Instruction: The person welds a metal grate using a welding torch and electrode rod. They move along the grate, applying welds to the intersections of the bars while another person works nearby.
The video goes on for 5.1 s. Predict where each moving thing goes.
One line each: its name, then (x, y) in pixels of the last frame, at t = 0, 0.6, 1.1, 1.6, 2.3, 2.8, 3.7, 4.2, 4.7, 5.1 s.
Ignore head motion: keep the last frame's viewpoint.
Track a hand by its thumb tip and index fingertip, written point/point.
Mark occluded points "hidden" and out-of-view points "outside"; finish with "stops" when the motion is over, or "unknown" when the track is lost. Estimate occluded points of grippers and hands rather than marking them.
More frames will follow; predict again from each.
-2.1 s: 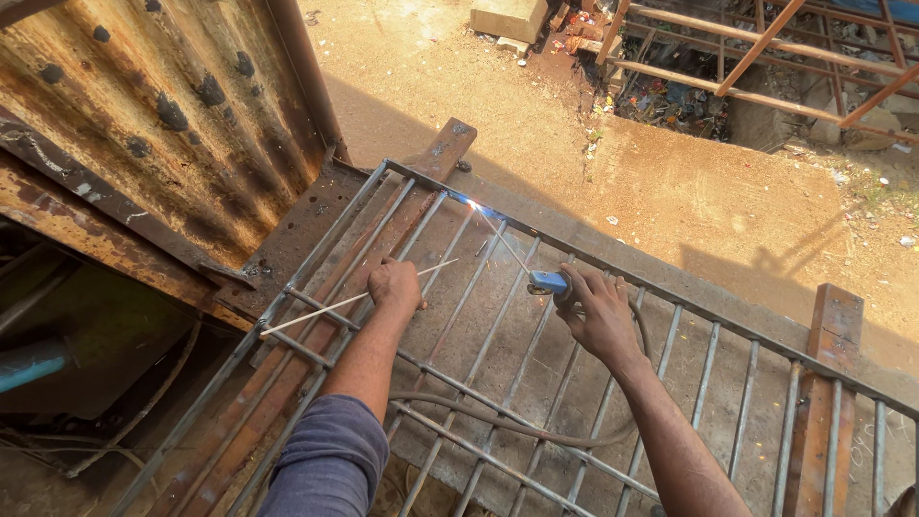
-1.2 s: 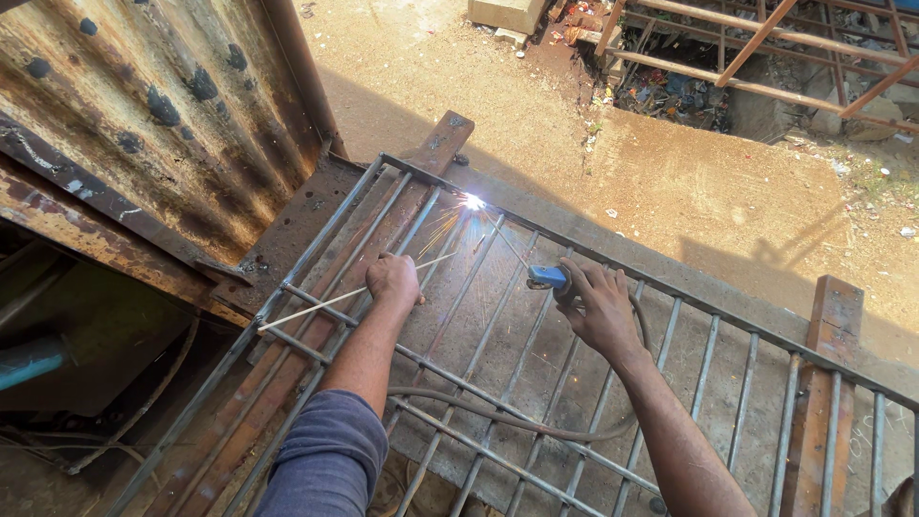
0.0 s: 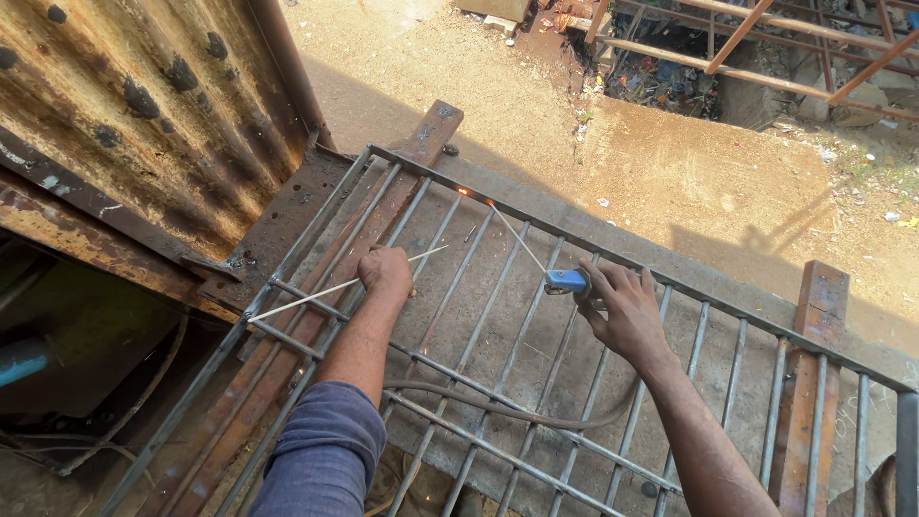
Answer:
blue welding electrode holder with electrode and cable: (570, 281) (568, 284) (568, 284) (569, 284) (569, 281) (568, 281) (567, 281) (597, 289) stops
left hand: (407, 291)/(388, 265) (406, 288)/(388, 269) (405, 293)/(387, 271) (405, 291)/(385, 268) (402, 287)/(382, 269) (403, 293)/(383, 269) (404, 295)/(381, 270) (400, 290)/(379, 266) (401, 291)/(382, 268) (390, 273)/(382, 267)
right hand: (581, 304)/(581, 258) (580, 309)/(580, 262) (580, 309)/(581, 262) (580, 308)/(581, 263) (581, 306)/(582, 261) (580, 306)/(582, 261) (580, 309)/(580, 262) (614, 320)/(612, 270) stops

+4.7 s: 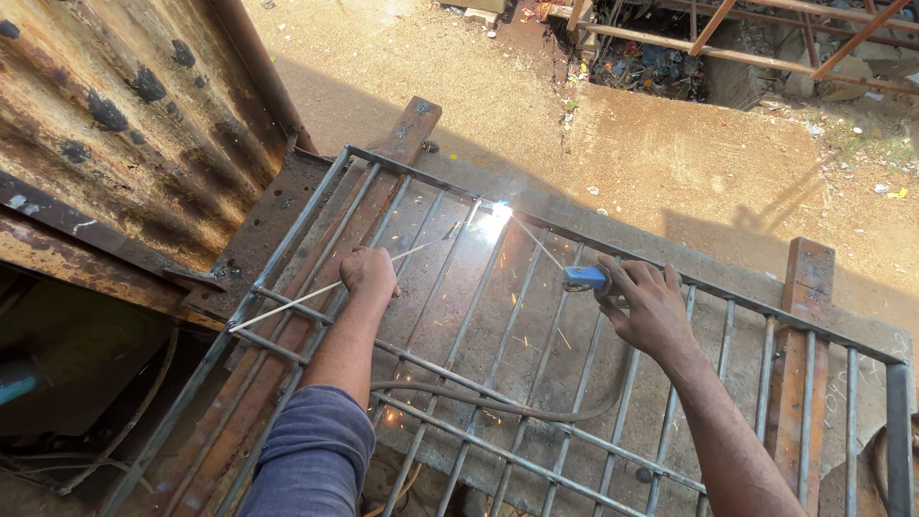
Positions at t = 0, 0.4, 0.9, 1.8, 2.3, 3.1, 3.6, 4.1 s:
blue welding electrode holder with electrode and cable: (587, 277) (587, 278) (588, 278) (584, 282) (582, 289) (584, 289) (612, 301) (616, 297)
long pale spare electrode rod: (330, 287) (330, 289) (329, 288) (331, 284) (316, 290) (384, 294) (434, 298) (438, 299)
left hand: (394, 292)/(373, 270) (382, 275)/(373, 269) (385, 279)/(373, 268) (387, 291)/(370, 273) (387, 295)/(363, 271) (458, 280)/(429, 276) (512, 316)/(474, 287) (510, 317)/(479, 288)
right hand: (604, 308)/(601, 257) (602, 308)/(601, 257) (606, 307)/(601, 258) (601, 303)/(597, 260) (599, 305)/(594, 266) (600, 303)/(597, 264) (630, 317)/(628, 275) (633, 317)/(631, 275)

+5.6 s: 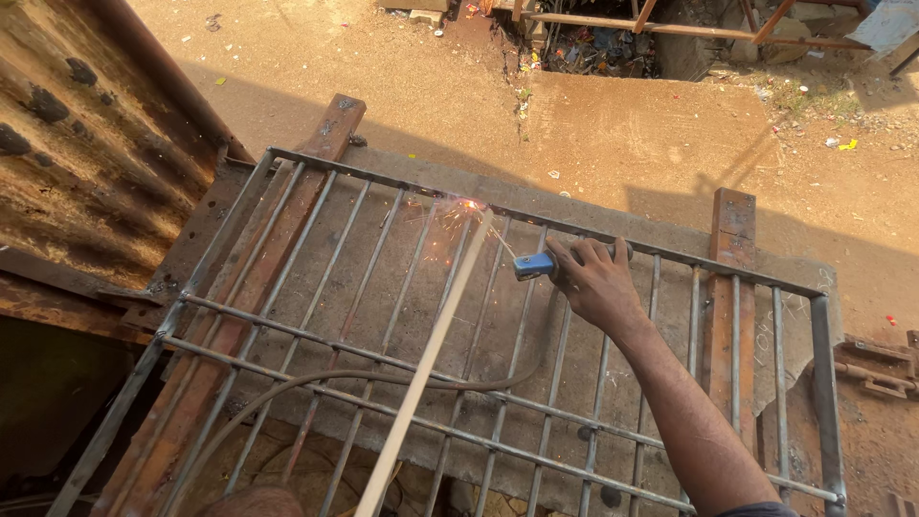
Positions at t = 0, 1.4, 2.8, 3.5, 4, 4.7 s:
blue welding electrode holder with electrode and cable: (538, 266) (540, 268) (569, 284) stops
long pale spare electrode rod: (424, 371) (378, 298) (377, 288) stops
left hand: (396, 369)/(429, 342) (451, 302)/(421, 284) (447, 300)/(422, 275) stops
right hand: (558, 280)/(549, 240) (558, 284)/(551, 243) (590, 305)/(581, 261) stops

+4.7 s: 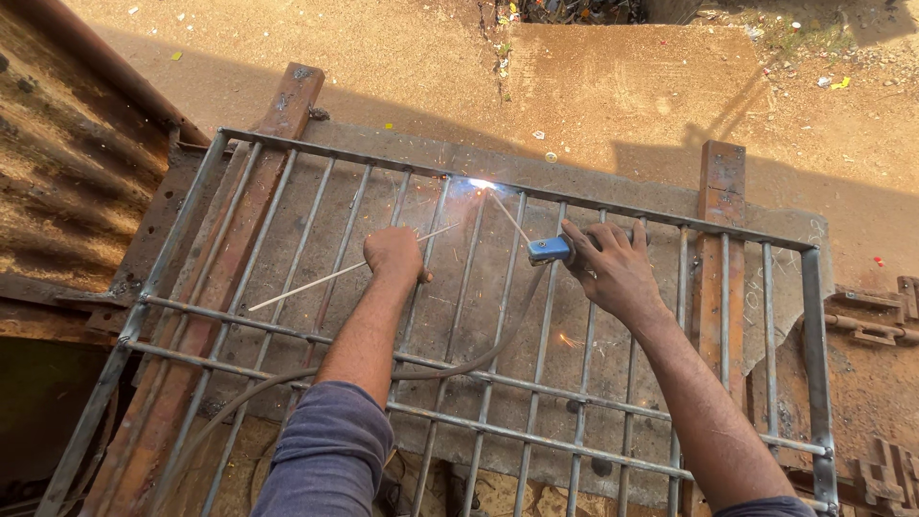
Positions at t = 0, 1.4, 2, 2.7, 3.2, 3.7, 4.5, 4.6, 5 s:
blue welding electrode holder with electrode and cable: (553, 250) (552, 250) (551, 252) (581, 259) stops
right hand: (570, 268)/(564, 224) (569, 269)/(563, 227) (569, 271)/(563, 228) (602, 280)/(595, 235) stops

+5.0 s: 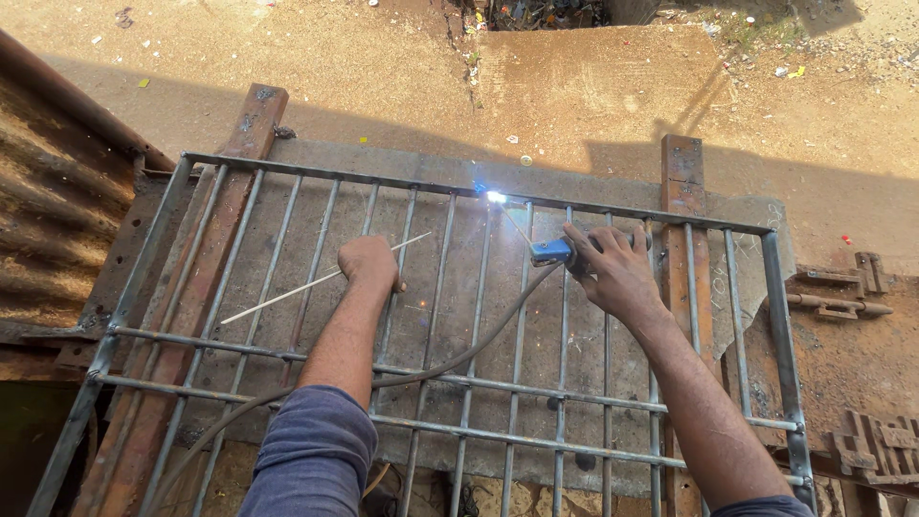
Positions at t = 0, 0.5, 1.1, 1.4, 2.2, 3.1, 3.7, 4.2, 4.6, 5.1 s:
blue welding electrode holder with electrode and cable: (556, 251) (554, 249) (554, 249) (586, 250) stops
right hand: (575, 272)/(565, 226) (574, 271)/(565, 226) (573, 269)/(565, 225) (607, 276)/(601, 226) stops

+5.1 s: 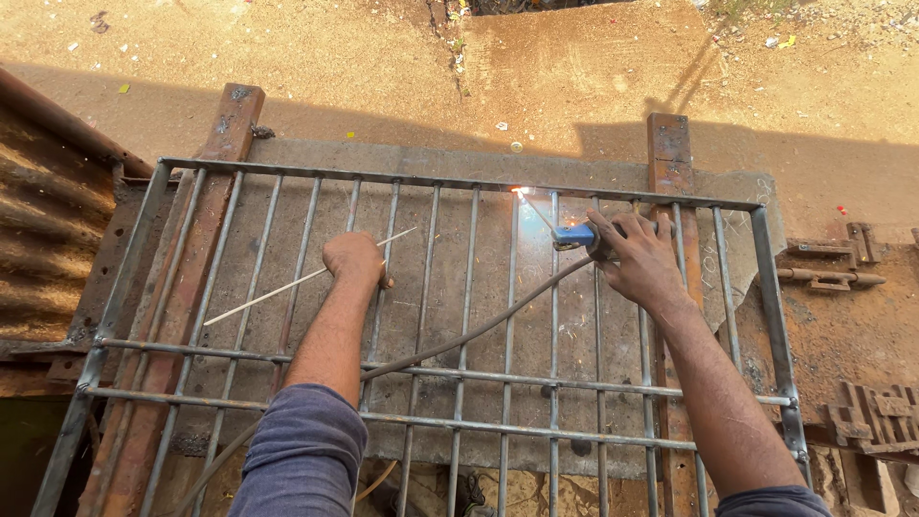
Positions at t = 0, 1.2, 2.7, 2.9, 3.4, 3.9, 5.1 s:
blue welding electrode holder with electrode and cable: (579, 236) (608, 242) (607, 238) (607, 237) (605, 236) (605, 236) (756, 197)
long pale spare electrode rod: (312, 276) (304, 272) (304, 272) (305, 274) (302, 275) (302, 276) (434, 315)
left hand: (387, 284)/(361, 261) (384, 281)/(355, 260) (386, 283)/(354, 262) (384, 283)/(356, 260) (383, 286)/(353, 262) (382, 285)/(352, 261) (516, 326)/(480, 293)
right hand: (601, 261)/(591, 214) (633, 267)/(621, 219) (628, 268)/(622, 217) (630, 265)/(620, 215) (628, 266)/(619, 215) (632, 267)/(620, 215) (706, 231)/(783, 159)

